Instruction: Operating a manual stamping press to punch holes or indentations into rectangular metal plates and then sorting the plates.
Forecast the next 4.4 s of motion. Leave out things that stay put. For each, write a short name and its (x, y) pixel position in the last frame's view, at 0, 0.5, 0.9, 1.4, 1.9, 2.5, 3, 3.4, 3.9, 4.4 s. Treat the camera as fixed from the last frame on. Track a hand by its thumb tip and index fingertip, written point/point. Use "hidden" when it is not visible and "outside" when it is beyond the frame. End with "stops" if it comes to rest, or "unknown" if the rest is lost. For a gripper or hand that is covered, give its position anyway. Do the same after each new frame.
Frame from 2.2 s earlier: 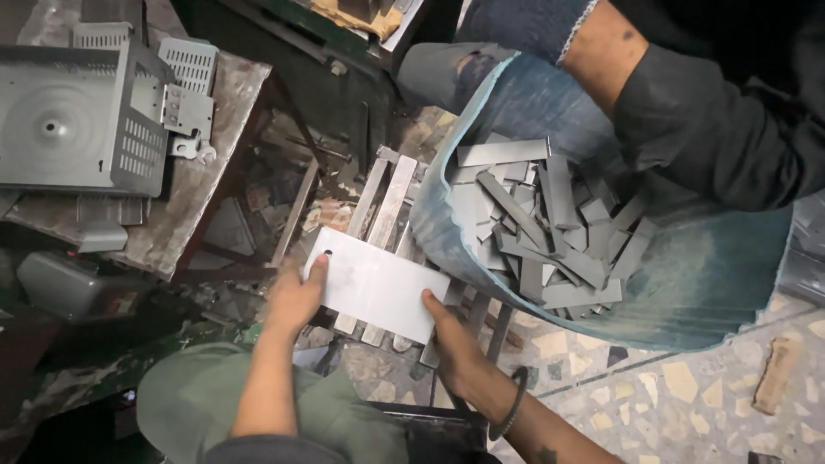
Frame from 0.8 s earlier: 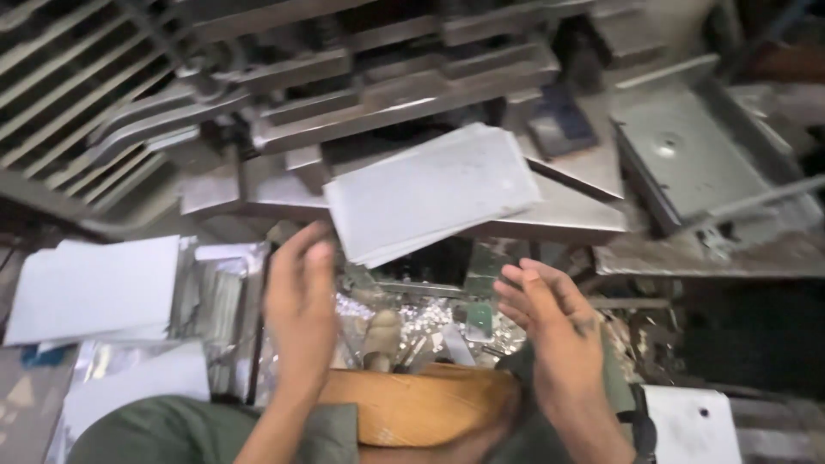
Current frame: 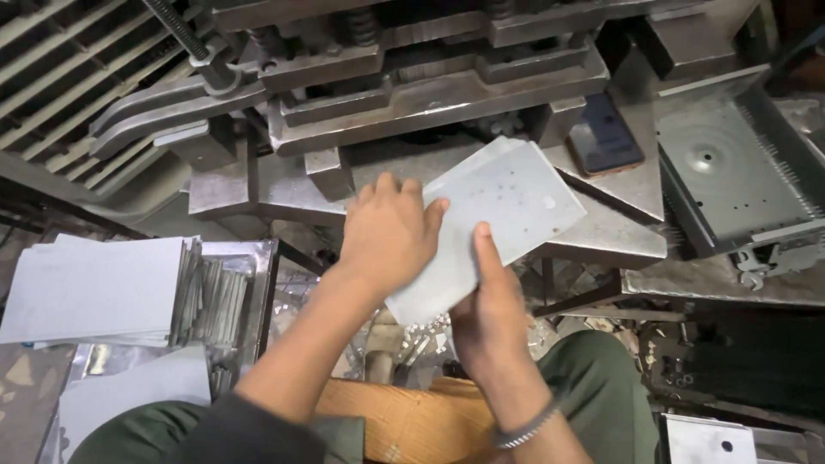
stack of punched metal plates: (474, 229) (452, 312) (421, 123) (426, 171) (436, 172) (443, 175) (438, 185) (616, 350) (717, 424) (713, 445)
left hand: (444, 206)/(414, 196) (424, 238)/(428, 255) (354, 175)/(339, 158) (385, 183)/(293, 118) (372, 183)/(302, 128) (372, 191)/(322, 140) (387, 218)/(365, 193) (594, 315)/(570, 273) (717, 390)/(689, 335) (712, 392)/(697, 354)
right hand: (486, 230)/(457, 231) (457, 299)/(465, 298) (463, 195)/(489, 136) (447, 195)/(459, 140) (504, 182)/(543, 109) (497, 182)/(525, 127) (505, 193)/(535, 158) (685, 397)/(673, 379) outside outside

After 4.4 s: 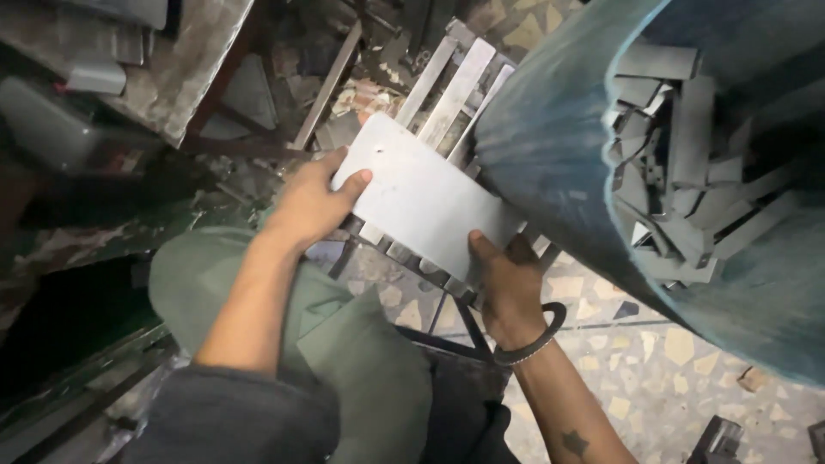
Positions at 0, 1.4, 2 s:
stack of punched metal plates: (423, 200) (381, 209) (374, 187)
left hand: (370, 179)/(346, 153) (333, 199)/(354, 197) (349, 201)/(370, 194)
right hand: (477, 235)/(487, 220) (337, 155)/(373, 123) (331, 143)/(371, 115)

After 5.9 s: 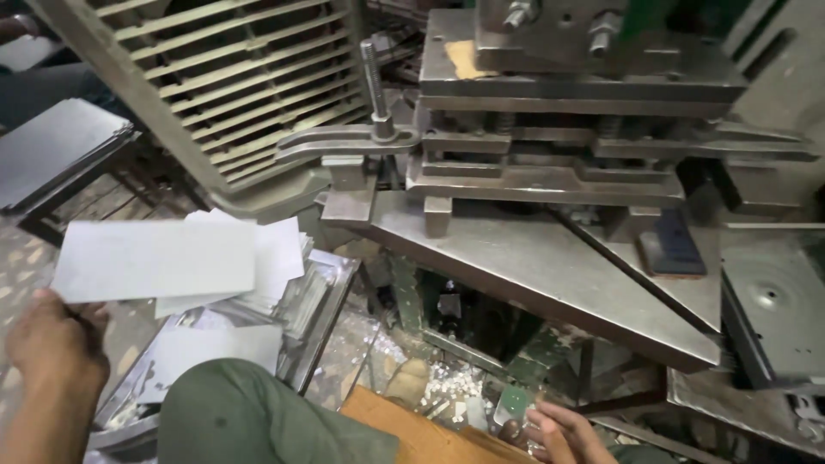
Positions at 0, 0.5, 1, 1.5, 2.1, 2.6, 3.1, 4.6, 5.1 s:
rectangular metal plate: (155, 260) (554, 200) (555, 145) (551, 142) (568, 148) (582, 214) (558, 260) (554, 253) (554, 253)
stained rectangular metal plate: (258, 264) (258, 264) (258, 264) (258, 264) (258, 264) (258, 264) (234, 258) (572, 149) (559, 142)
left hand: (58, 293)/(79, 292) (454, 220)/(468, 222) (443, 269)/(459, 270) (410, 374)/(415, 372) (427, 380)/(423, 378) (226, 348)/(243, 333) (161, 289)/(173, 296) (441, 258)/(454, 257) (423, 364)/(427, 362)
right hand: (549, 417)/(545, 409) (558, 254)/(545, 244) (537, 149)/(532, 152) (563, 147)/(557, 154) (567, 148)/(551, 158) (581, 256)/(579, 268) (558, 295)/(542, 310) (537, 154)/(532, 156) (563, 146)/(555, 155)

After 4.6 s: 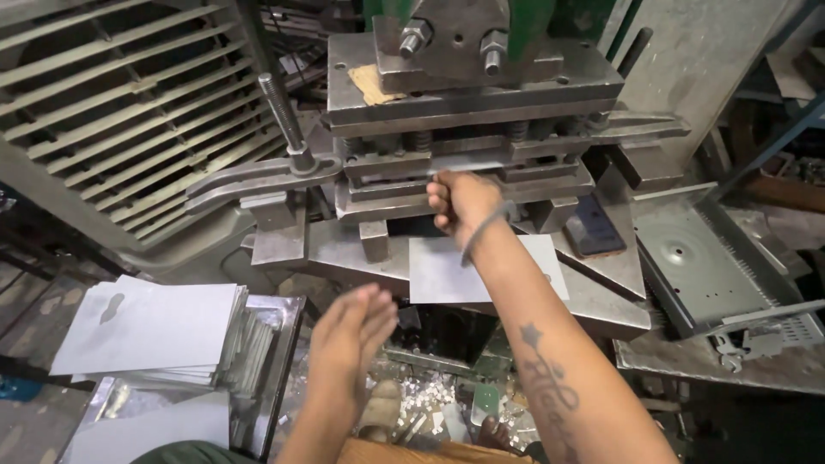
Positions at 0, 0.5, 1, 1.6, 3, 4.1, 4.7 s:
stained rectangular metal plate: (470, 165) (458, 160) (462, 167) (464, 202) (464, 271) (464, 271) hidden
stained rectangular metal plate: (148, 329) (148, 329) (148, 329) (125, 316) (461, 158) (461, 161) (482, 271)
rectangular metal plate: hidden hidden hidden hidden (151, 322) (151, 322) (240, 261)
left hand: (364, 294)/(379, 288) (376, 397)/(381, 393) (232, 316)/(182, 298) (163, 344)/(147, 310) (301, 283)/(315, 276) (226, 359)/(199, 321) (158, 288)/(189, 295)
right hand: (441, 173)/(436, 176) (463, 163)/(458, 172) (468, 164)/(456, 176) (476, 231)/(471, 239) (457, 167)/(454, 167) (462, 168)/(469, 171) (494, 301)/(483, 316)

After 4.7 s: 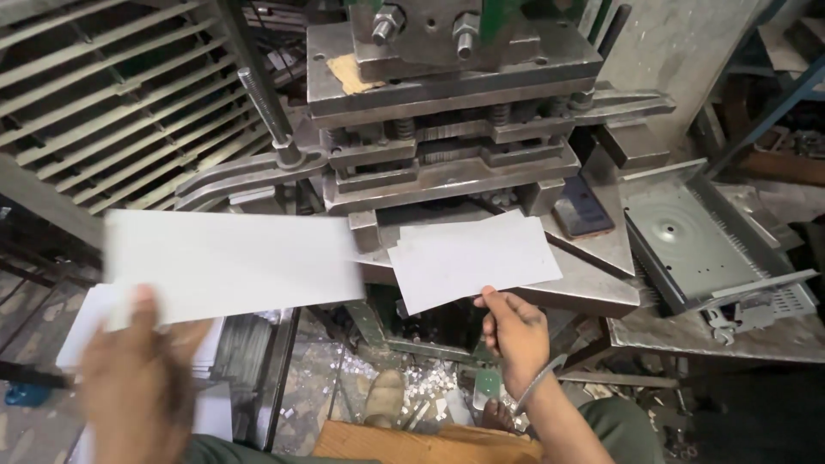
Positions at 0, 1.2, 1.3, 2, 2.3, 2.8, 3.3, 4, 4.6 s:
stained rectangular metal plate: (474, 262) (452, 267) (452, 267) (452, 267) (452, 267) hidden hidden hidden hidden
rectangular metal plate: (232, 264) (451, 148) (451, 150) (451, 151) (474, 215) (465, 264) stops
rectangular metal plate: hidden (146, 328) (146, 328) (146, 328) (146, 328) (146, 328) (146, 328) (167, 353) (167, 353)
left hand: (148, 295)/(182, 300) (235, 301)/(247, 292) (218, 296)/(229, 289) (229, 346)/(202, 321) (228, 348)/(198, 323) (233, 339)/(183, 312) (221, 386)/(216, 331) (216, 340)/(164, 314) (253, 384)/(234, 344)
right hand: (490, 291)/(480, 306) (455, 154)/(448, 161) (454, 153)/(446, 161) (459, 154)/(457, 158) (481, 257)/(479, 266) (489, 298)/(483, 314) (481, 308)/(474, 323) (463, 348)/(456, 364) (467, 366)/(458, 382)

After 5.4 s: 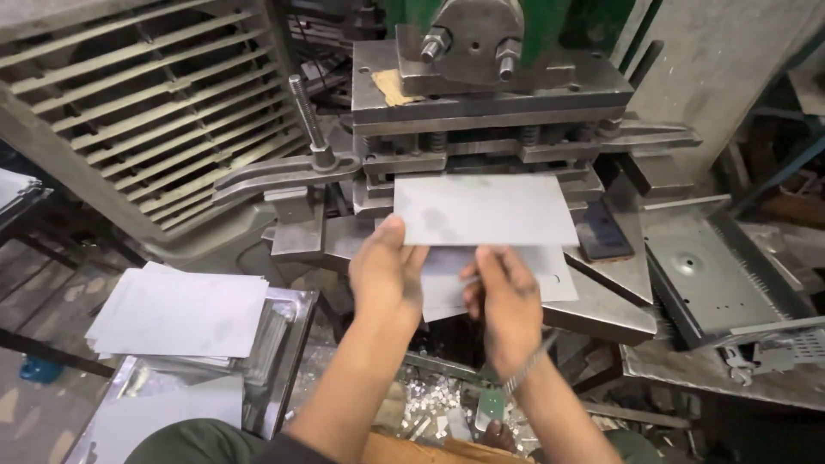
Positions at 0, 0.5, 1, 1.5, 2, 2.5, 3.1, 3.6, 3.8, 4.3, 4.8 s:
rectangular metal plate: (483, 210) (482, 165) (484, 164) (483, 168) (489, 186) (497, 276) (491, 272) stops
rectangular metal plate: (181, 313) (181, 313) (181, 313) (181, 313) (181, 313) (175, 316) (483, 209) (488, 164) (481, 163) stops
left hand: (388, 221)/(399, 213) (328, 310)/(339, 304) (255, 305)/(220, 292) (262, 365)/(243, 332) (274, 357)/(246, 330) (209, 345)/(185, 331) (385, 224)/(405, 213) (312, 287)/(325, 280) (283, 295)/(302, 290) (266, 356)/(231, 324) (247, 360)/(229, 327)
right hand: (481, 252)/(471, 256) (456, 179)/(453, 183) (489, 170)/(477, 181) (487, 169)/(475, 177) (486, 201)/(485, 208) (502, 313)/(497, 332) (471, 260)/(462, 246) (465, 175)/(461, 179) (474, 173)/(466, 175) stops

